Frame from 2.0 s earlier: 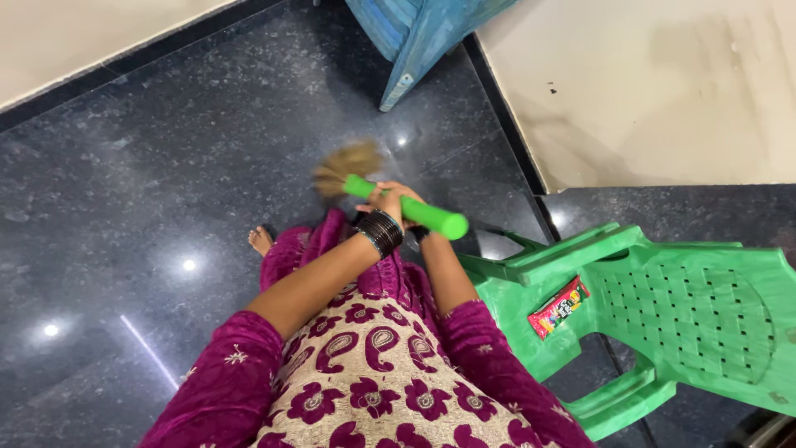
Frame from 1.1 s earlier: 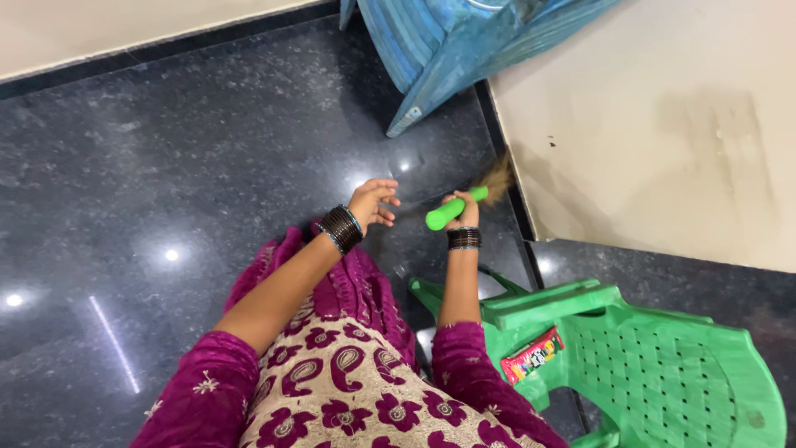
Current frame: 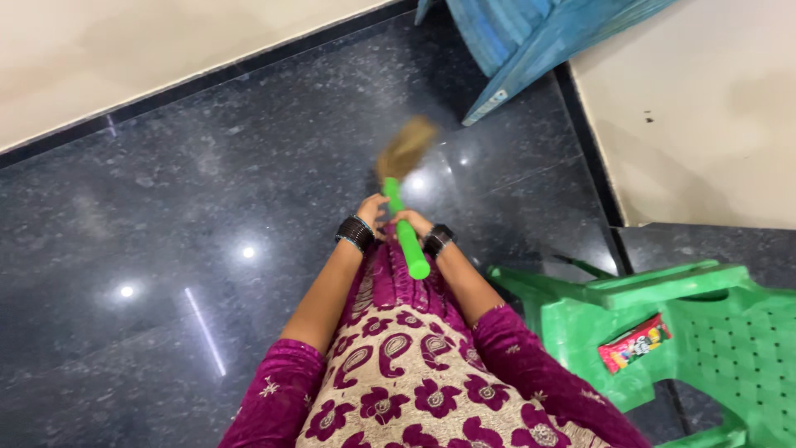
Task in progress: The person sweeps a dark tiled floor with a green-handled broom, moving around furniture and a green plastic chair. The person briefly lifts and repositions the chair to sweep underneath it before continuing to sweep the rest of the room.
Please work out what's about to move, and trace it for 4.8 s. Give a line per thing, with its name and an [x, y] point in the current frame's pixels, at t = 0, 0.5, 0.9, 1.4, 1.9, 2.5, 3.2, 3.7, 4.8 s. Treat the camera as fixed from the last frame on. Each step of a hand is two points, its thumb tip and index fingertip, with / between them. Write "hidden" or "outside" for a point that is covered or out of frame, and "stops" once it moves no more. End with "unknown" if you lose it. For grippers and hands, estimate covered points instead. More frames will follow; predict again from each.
green-handled grass broom: [393, 197] [325, 200] [374, 214] [223, 215] [306, 106] [285, 71] [19, 154] [80, 144] [32, 237]
left hand: [388, 198]/[385, 198] [376, 210]/[379, 223] [372, 224]/[377, 228] [262, 208]/[257, 214] [267, 146]/[268, 138] [227, 120]/[234, 122] [113, 141]/[114, 149] [139, 153]/[151, 158] [74, 259]/[68, 250]
right hand: [391, 218]/[388, 221] [367, 229]/[362, 238] [361, 235]/[355, 244] [258, 222]/[260, 231] [338, 127]/[325, 128] [265, 113]/[269, 112] [60, 144]/[49, 144] [13, 183]/[32, 176] [167, 239]/[168, 236]

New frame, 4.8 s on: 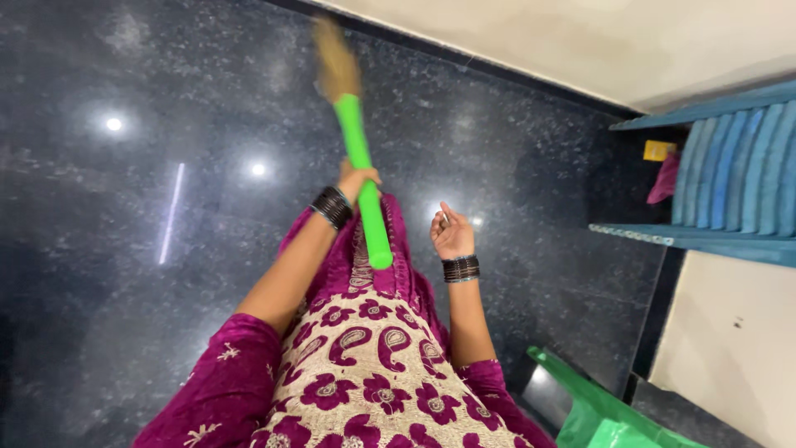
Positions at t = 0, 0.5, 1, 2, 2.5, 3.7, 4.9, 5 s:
green-handled grass broom: [353, 134] [405, 220] [236, 145] [454, 213] [413, 191] [611, 154] [648, 119] [651, 110]
left hand: [376, 177]/[363, 161] [393, 223]/[391, 231] [217, 151]/[220, 153] [450, 196]/[451, 207] [481, 195]/[468, 200] [658, 125]/[614, 153] [719, 132]/[696, 138] [739, 130]/[717, 135]
right hand: [452, 210]/[442, 204] [406, 222]/[396, 224] [381, 192]/[371, 185] [432, 230]/[466, 201] [414, 196]/[418, 180] [567, 151]/[580, 141] [636, 136]/[635, 130] [641, 136]/[639, 129]

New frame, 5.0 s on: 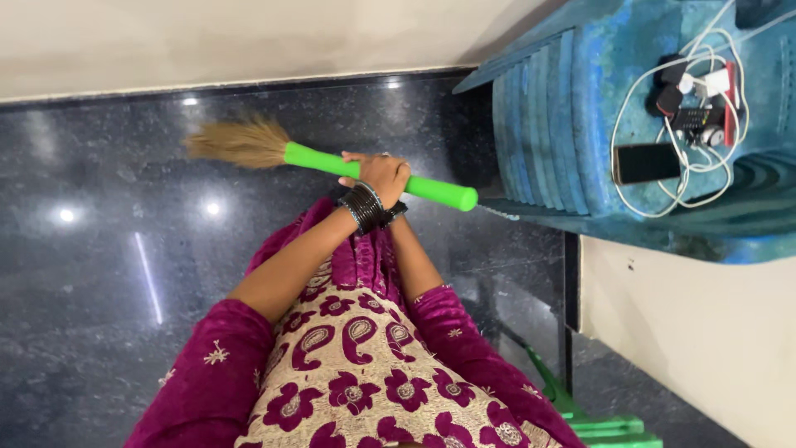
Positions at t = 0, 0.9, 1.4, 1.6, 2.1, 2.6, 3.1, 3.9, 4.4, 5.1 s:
green-handled grass broom: [326, 162] [324, 165] [62, 185] outside [116, 213] [20, 290] [81, 312] outside outside outside
left hand: [406, 166]/[399, 170] [316, 166]/[317, 170] [137, 179]/[146, 187] [84, 193]/[98, 192] [101, 241]/[121, 256] [80, 314]/[95, 309] [40, 394]/[59, 397] outside outside outside
right hand: [354, 177]/[354, 167] [345, 150]/[330, 148] [124, 187]/[111, 189] [63, 198]/[43, 189] [154, 225]/[154, 221] [85, 289]/[84, 290] [134, 307]/[133, 311] [60, 355]/[57, 361] [51, 406]/[45, 417] outside

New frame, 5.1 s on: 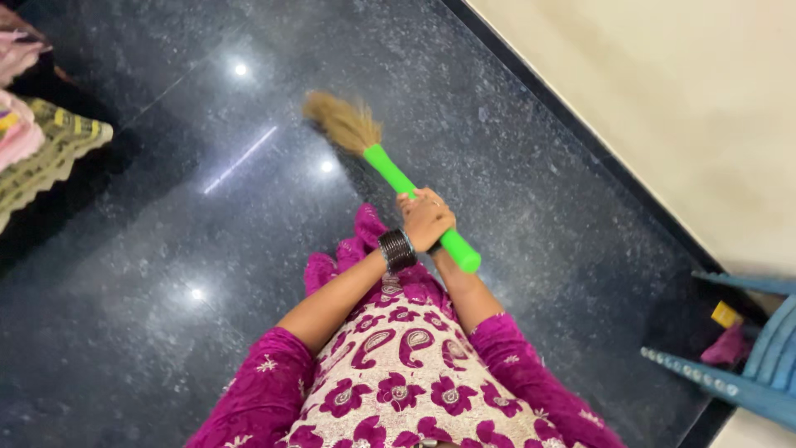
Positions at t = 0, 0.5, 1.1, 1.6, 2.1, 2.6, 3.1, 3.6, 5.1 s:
green-handled grass broom: [388, 171] [397, 274] [280, 294] outside outside outside outside outside outside
left hand: [450, 225]/[443, 226] [369, 274]/[373, 280] [339, 336]/[340, 336] [160, 445]/[169, 444] outside outside outside outside outside
right hand: [419, 191]/[410, 194] [383, 250]/[370, 250] [301, 300]/[299, 316] [158, 415]/[151, 432] [103, 437]/[109, 440] outside outside outside outside

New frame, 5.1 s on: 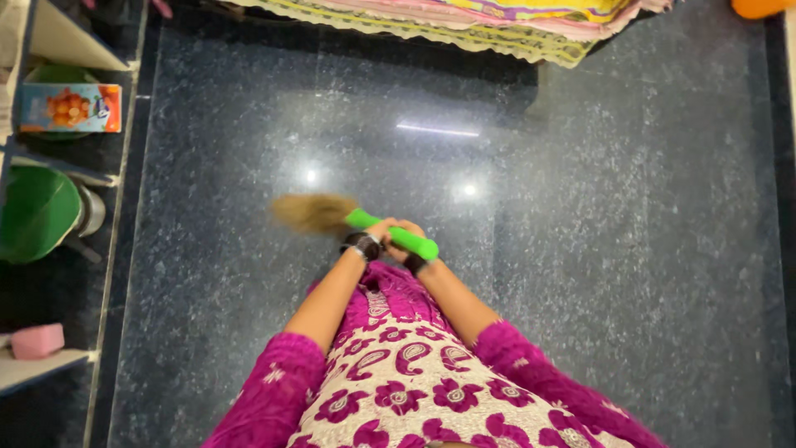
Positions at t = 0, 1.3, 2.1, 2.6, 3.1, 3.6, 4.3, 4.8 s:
green-handled grass broom: [358, 219] [399, 104] [476, 41] outside outside outside outside outside
left hand: [402, 215]/[399, 228] [406, 111]/[400, 113] [380, 18]/[385, 24] [334, 0]/[329, 3] outside outside outside outside
right hand: [386, 232]/[383, 230] [447, 113]/[438, 112] [441, 34]/[437, 35] outside/[346, 3] [471, 8]/[454, 10] outside outside outside

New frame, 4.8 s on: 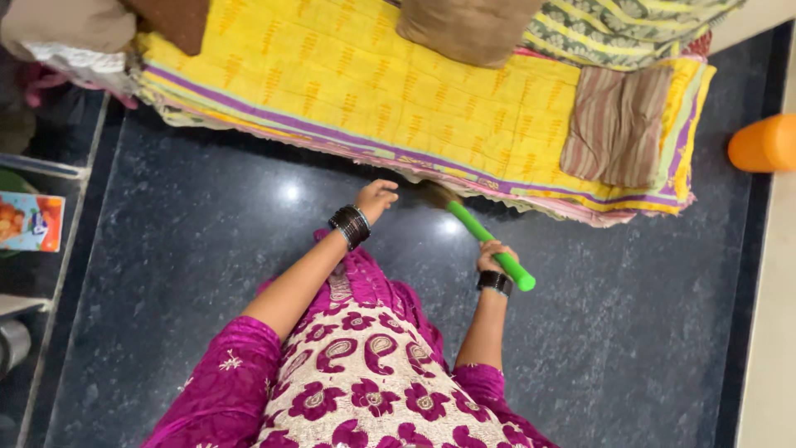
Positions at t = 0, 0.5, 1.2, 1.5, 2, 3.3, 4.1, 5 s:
green-handled grass broom: [469, 221] [482, 223] [244, 227] [338, 253] [457, 295] [433, 375] [204, 388] [364, 397]
left hand: [394, 196]/[395, 186] [380, 186]/[383, 180] [254, 244]/[251, 234] [293, 254]/[294, 244] [325, 271]/[329, 260] [429, 394]/[437, 384] [250, 391]/[250, 371] [230, 404]/[239, 389]
right hand: [510, 240]/[484, 233] [435, 197]/[432, 197] [295, 246]/[276, 253] [397, 268]/[376, 268] [427, 282]/[429, 285] [415, 405]/[412, 393] [255, 406]/[245, 405] [320, 387]/[316, 389]

